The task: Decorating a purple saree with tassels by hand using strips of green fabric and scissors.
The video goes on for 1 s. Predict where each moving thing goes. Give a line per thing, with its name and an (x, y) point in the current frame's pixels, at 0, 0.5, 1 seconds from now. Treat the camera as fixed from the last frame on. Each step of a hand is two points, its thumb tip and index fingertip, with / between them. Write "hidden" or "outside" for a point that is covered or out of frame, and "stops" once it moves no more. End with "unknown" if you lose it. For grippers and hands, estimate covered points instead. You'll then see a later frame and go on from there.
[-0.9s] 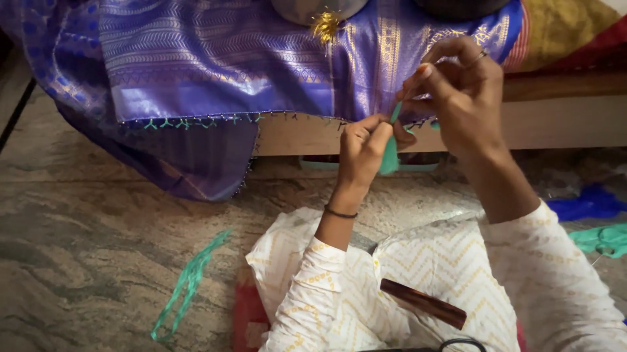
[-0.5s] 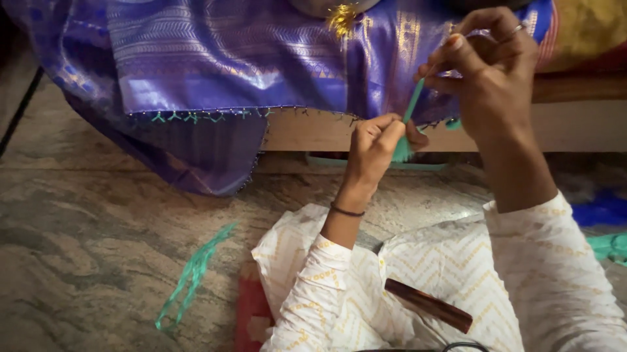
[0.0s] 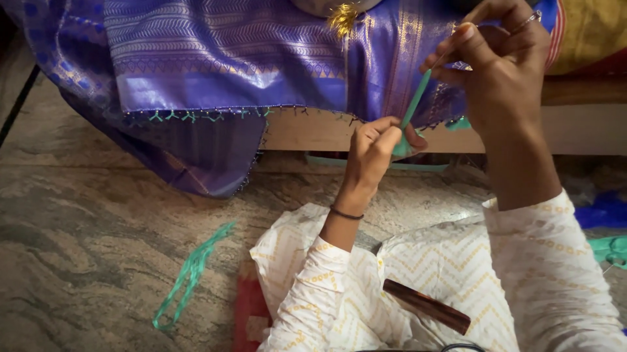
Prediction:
right hand: (463, 18)/(466, 19) (463, 15)/(470, 16) (483, 17)/(488, 17)

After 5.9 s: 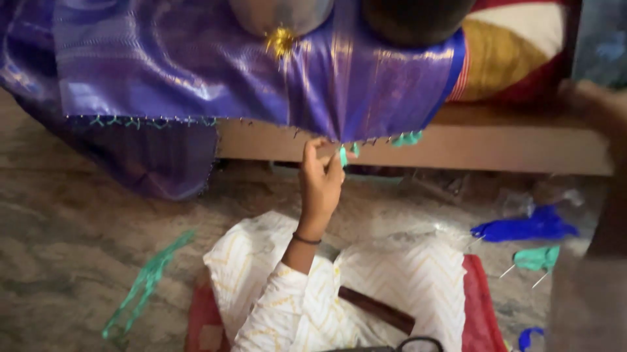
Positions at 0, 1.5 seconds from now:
right hand: (591, 93)/(613, 66) (331, 138)/(323, 143)

